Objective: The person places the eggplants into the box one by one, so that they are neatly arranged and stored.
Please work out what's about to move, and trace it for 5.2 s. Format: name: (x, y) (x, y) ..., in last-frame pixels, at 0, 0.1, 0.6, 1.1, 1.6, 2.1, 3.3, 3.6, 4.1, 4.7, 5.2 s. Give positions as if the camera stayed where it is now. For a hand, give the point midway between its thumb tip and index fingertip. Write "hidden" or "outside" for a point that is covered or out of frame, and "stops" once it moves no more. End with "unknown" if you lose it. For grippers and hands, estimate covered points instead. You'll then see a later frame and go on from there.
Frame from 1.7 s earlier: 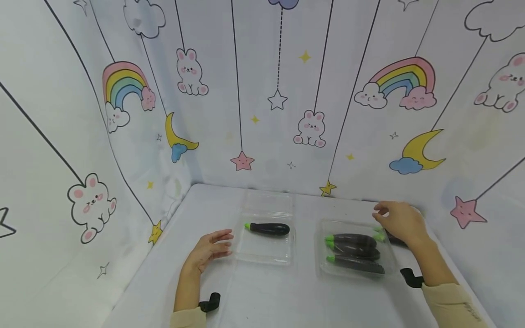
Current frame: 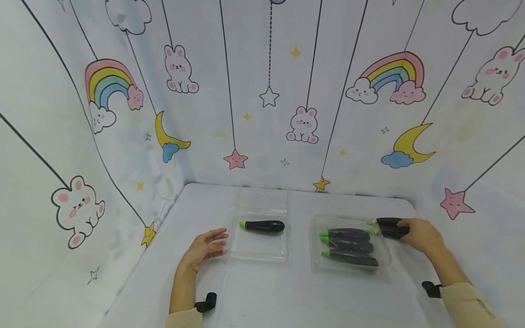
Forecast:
dark purple eggplant with green stem: (394, 232) (394, 232) (395, 235) (395, 235) (397, 234) (401, 228) (396, 213) (393, 211) (383, 209) (369, 209) (359, 209)
right hand: (405, 234) (405, 235) (407, 236) (406, 238) (408, 239) (411, 234) (405, 218) (401, 215) (391, 214) (378, 213) (367, 213)

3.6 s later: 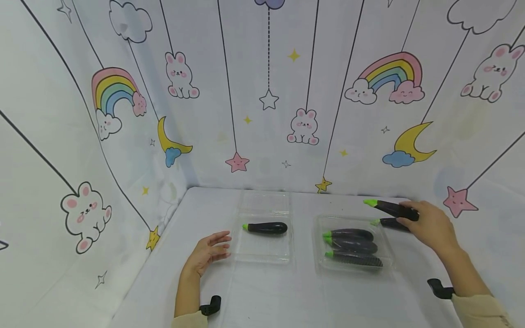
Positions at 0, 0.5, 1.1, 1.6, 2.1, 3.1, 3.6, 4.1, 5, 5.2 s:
dark purple eggplant with green stem: (394, 210) (385, 208) (371, 209) (360, 208) (347, 211) (314, 216) (301, 218) (289, 223) (274, 226) (271, 228)
right hand: (403, 214) (393, 213) (379, 212) (369, 212) (355, 214) (321, 219) (309, 222) (297, 228) (283, 230) (280, 231)

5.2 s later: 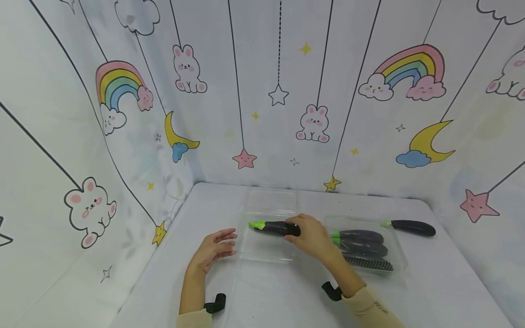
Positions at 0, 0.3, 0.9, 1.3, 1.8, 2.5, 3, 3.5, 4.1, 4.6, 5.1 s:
dark purple eggplant with green stem: (277, 228) (274, 228) (272, 232) (273, 235) stops
right hand: (286, 232) (283, 232) (282, 235) (281, 237) (281, 239) (279, 237) (285, 232) (294, 223) (309, 212) (326, 207) (342, 204)

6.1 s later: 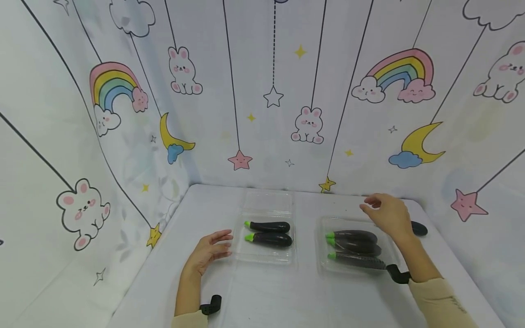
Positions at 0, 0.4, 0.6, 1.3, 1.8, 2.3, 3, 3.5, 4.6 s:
dark purple eggplant with green stem: (416, 229) (416, 229) (416, 229) (416, 229) (398, 225) (399, 225) (401, 221) (403, 216) (397, 205)
right hand: (367, 205) (381, 209) (388, 212) (406, 218) (404, 228) (411, 228) (414, 226) (414, 221) (404, 210)

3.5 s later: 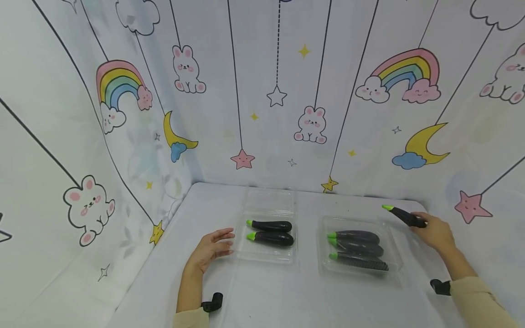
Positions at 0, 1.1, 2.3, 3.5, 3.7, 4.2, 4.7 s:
dark purple eggplant with green stem: (406, 217) (400, 206) (386, 205) (363, 207) (361, 208) (348, 212) (335, 218)
right hand: (417, 223) (407, 211) (393, 208) (371, 212) (367, 213) (354, 217) (342, 223)

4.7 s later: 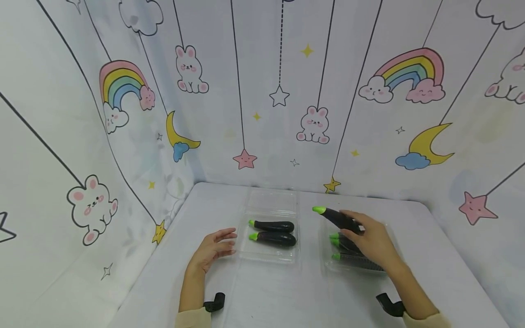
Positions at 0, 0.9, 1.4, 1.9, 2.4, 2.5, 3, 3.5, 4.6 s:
dark purple eggplant with green stem: (340, 220) (314, 226) (304, 226) (288, 230) (276, 237) (276, 237) (271, 243) (272, 246) (271, 249)
right hand: (345, 223) (319, 229) (309, 229) (295, 234) (284, 239) (283, 238) (280, 245) (279, 247) (283, 242)

